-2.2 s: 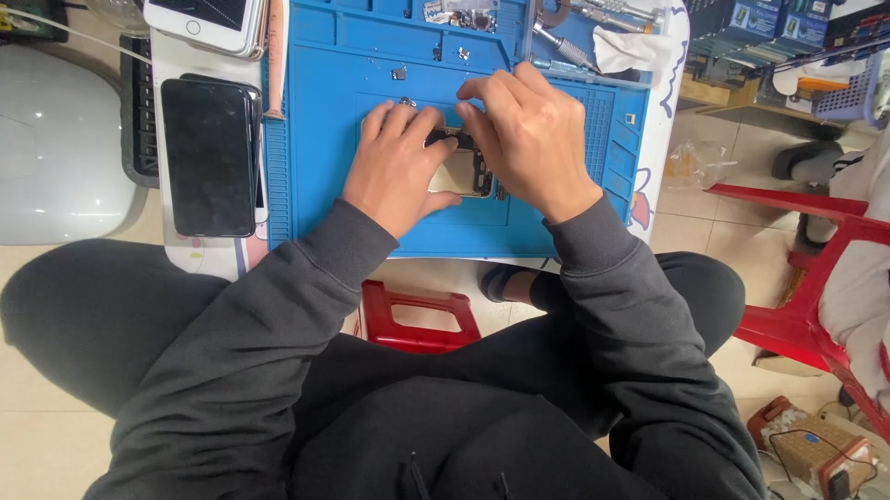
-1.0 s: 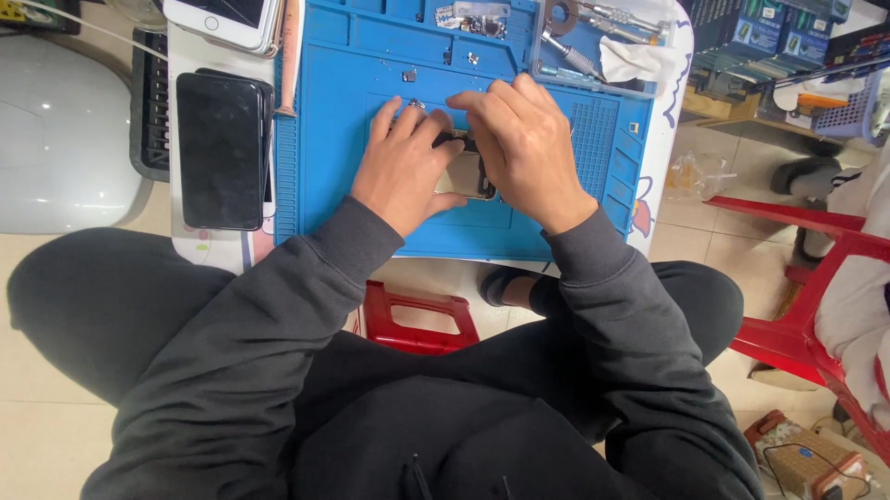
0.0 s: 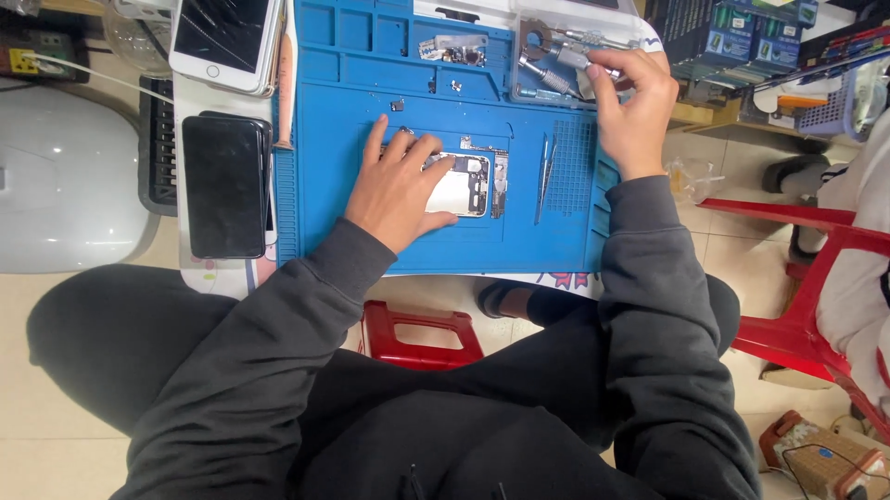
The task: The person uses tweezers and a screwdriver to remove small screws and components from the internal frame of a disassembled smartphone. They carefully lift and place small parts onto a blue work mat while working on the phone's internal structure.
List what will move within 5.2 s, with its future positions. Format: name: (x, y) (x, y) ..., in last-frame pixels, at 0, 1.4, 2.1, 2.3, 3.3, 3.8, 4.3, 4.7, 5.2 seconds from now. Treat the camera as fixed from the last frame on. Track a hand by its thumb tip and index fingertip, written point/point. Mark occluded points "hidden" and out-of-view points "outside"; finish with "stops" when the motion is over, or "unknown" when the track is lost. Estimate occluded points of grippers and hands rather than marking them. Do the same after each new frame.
curved metal tweezers: (542, 181) (606, 177) (589, 144) (590, 134) (578, 137) (578, 137) (547, 164) (534, 169) (561, 170)
left hand: (460, 218)/(448, 161) (458, 214)/(450, 175) (452, 177)/(445, 175) (450, 173)/(442, 174) (445, 177)/(440, 176) (446, 180)/(440, 178) (459, 173)/(459, 162) (466, 177)/(461, 178) (469, 174)/(468, 175)
right hand: (597, 64)/(586, 59) (594, 166)/(593, 158) (569, 146)/(570, 141) (568, 129)/(563, 126) (559, 132)/(552, 131) (557, 131)/(550, 129) (515, 167)/(509, 166) (503, 173)/(497, 174) (531, 165)/(526, 164)

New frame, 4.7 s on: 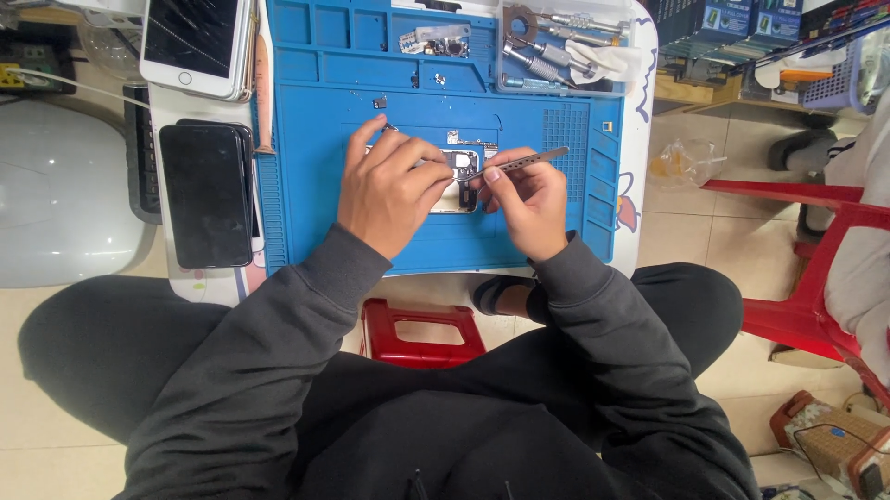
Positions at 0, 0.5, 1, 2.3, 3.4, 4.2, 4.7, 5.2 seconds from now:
curved metal tweezers: (517, 164) (542, 166) (533, 211) (520, 197) (480, 172) stops
left hand: (451, 174)/(446, 175) (453, 171)/(452, 173) (459, 174)/(460, 175) (457, 176)/(458, 165) (435, 184)/(429, 167) stops
right hand: (488, 169)/(483, 169) (515, 160)/(510, 159) (495, 191)/(488, 197) (486, 181)/(483, 184) (464, 166)/(457, 162) stops

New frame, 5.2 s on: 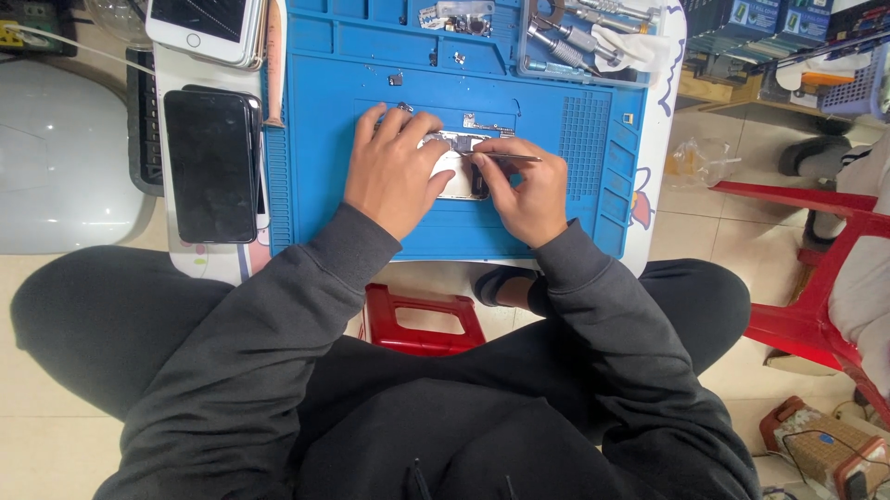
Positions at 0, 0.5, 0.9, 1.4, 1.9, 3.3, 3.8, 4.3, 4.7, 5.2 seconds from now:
silver precision screwdriver: (580, 39) (580, 39) (580, 39) (580, 39) (580, 39) (552, 97) (540, 104) (492, 130) (492, 130) (486, 137)
curved metal tweezers: (501, 156) (543, 141) (576, 161) (580, 168) (572, 134) stops
left hand: (449, 170)/(443, 150) (449, 169)/(444, 149) (454, 195)/(443, 144) stops
right hand: (479, 151)/(475, 148) (515, 133)/(513, 127) (579, 161)/(568, 144) (587, 179)/(573, 151) (585, 178)/(566, 146) (550, 92)/(551, 97) (516, 107)/(514, 103) (475, 140)/(476, 126) (475, 139)/(475, 123) (465, 142)/(469, 131)

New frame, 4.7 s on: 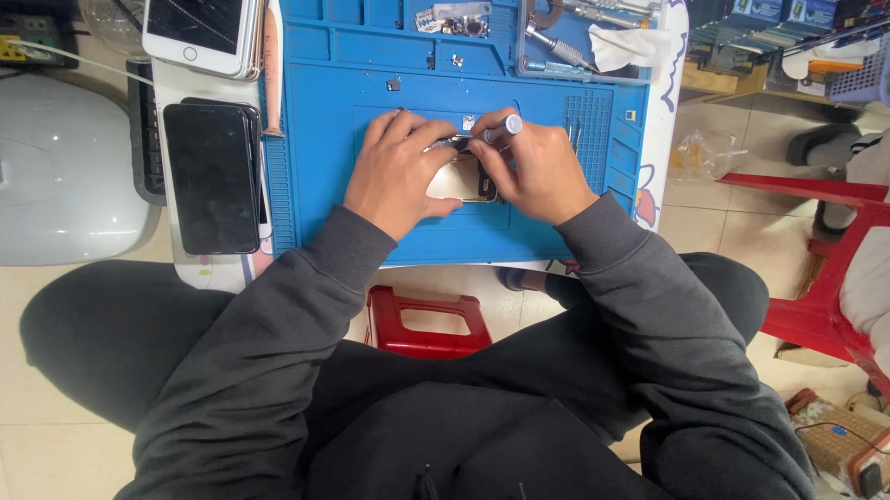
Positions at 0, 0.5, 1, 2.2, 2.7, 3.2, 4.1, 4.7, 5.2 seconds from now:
silver precision screwdriver: (494, 133) (487, 141) (475, 130) (466, 132) (471, 129) (512, 119) (594, 44) stops
left hand: (459, 197)/(450, 158) (456, 197)/(450, 158) (456, 203)/(451, 152) (453, 209)/(451, 152) (390, 163)/(381, 173) (371, 161)/(371, 167) (334, 184)/(333, 177) (354, 178)/(358, 173) (358, 183)/(362, 173)
right hand: (477, 144)/(476, 128) (467, 147)/(470, 136) (462, 126)/(478, 123) (476, 123)/(463, 122) (473, 127)/(464, 111) (509, 113)/(498, 109) (614, 54)/(609, 45) (404, 216)/(400, 201) (403, 220)/(402, 211)

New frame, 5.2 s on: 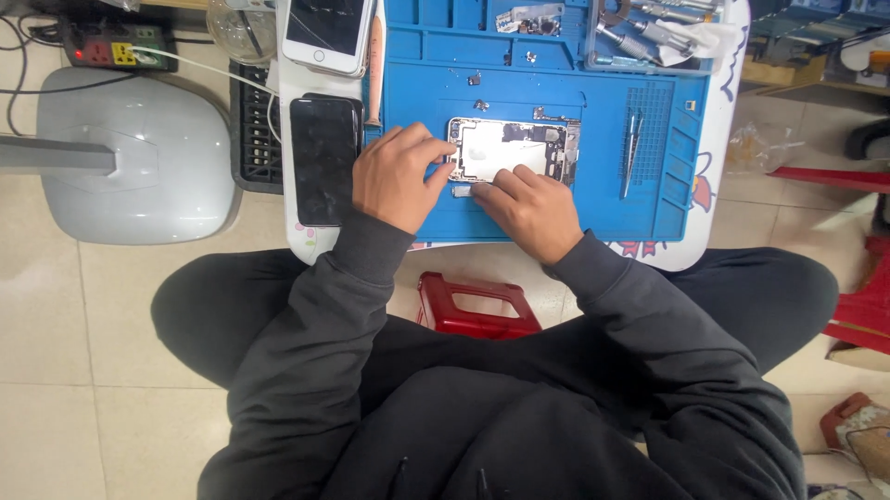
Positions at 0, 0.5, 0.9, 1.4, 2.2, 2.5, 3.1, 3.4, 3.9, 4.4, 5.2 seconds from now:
curved metal tweezers: (630, 153) (630, 153) (630, 153) (630, 153) (630, 153) (630, 153) (630, 153) (630, 153) (630, 153) (674, 146) (687, 149)
small silver rectangular phone module: (464, 190) (465, 194) (472, 181) (551, 178) (555, 162) (555, 162) (550, 160) (550, 159) (553, 155) stops
left hand: (446, 164)/(451, 155) (448, 174)/(454, 164) (470, 185)/(472, 176) (544, 201)/(549, 183) (542, 225)/(537, 178) (541, 223)/(538, 177) (544, 217)/(548, 176) (544, 212)/(550, 175) (551, 209)/(554, 170) (549, 212)/(556, 171) (547, 195)/(553, 172)
right hand: (482, 198)/(481, 190) (480, 196)/(482, 190) (498, 198)/(500, 198) (553, 172)/(563, 165) (562, 149)/(562, 146) (563, 149)/(563, 146) (558, 153)/(556, 146) (562, 147)/(558, 141) (644, 139)/(655, 128) (636, 151)/(649, 124) (657, 142)/(646, 142)

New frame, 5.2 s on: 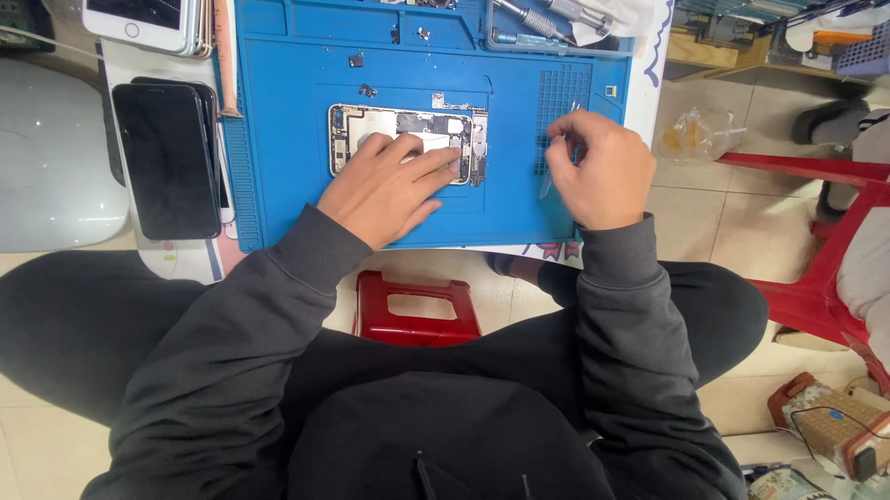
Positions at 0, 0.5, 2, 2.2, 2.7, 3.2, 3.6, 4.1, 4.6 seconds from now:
curved metal tweezers: (559, 156) (578, 183) (339, 223) (333, 222) (338, 224) (501, 177) (500, 179) (494, 179) (493, 179)
left hand: (442, 200)/(451, 173) (448, 201)/(455, 167) (343, 122)/(327, 104) (352, 124)/(336, 109) (356, 125)/(349, 112) (429, 182)/(429, 164) (447, 189)/(452, 163) (445, 177)/(450, 167) (446, 176)/(451, 168)
right hand: (563, 138)/(551, 138) (584, 153)/(589, 146) (353, 212)/(349, 208) (351, 209)/(347, 208) (354, 212)/(348, 211) (489, 173)/(487, 171) (481, 181)/(477, 177) stops

